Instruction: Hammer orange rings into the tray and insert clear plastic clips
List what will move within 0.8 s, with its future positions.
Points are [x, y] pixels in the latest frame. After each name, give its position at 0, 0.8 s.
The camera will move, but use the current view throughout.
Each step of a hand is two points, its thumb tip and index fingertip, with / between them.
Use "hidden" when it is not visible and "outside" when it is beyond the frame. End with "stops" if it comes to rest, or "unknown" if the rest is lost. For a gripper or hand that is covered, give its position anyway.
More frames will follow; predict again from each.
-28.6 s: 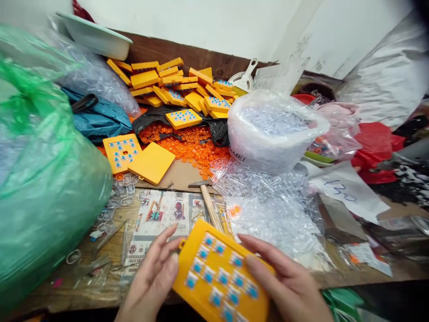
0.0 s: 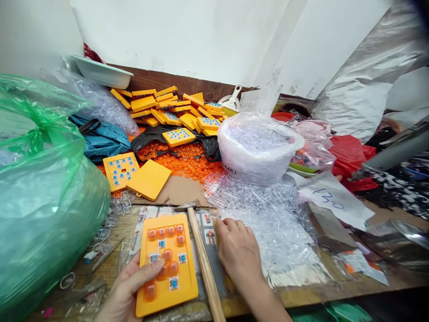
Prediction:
yellow plastic tray with blue inserts: [166, 263] [181, 280]
left hand: [170, 261]/[162, 239] [167, 253]/[182, 244]
right hand: [227, 234]/[216, 225] [197, 273]/[185, 272]

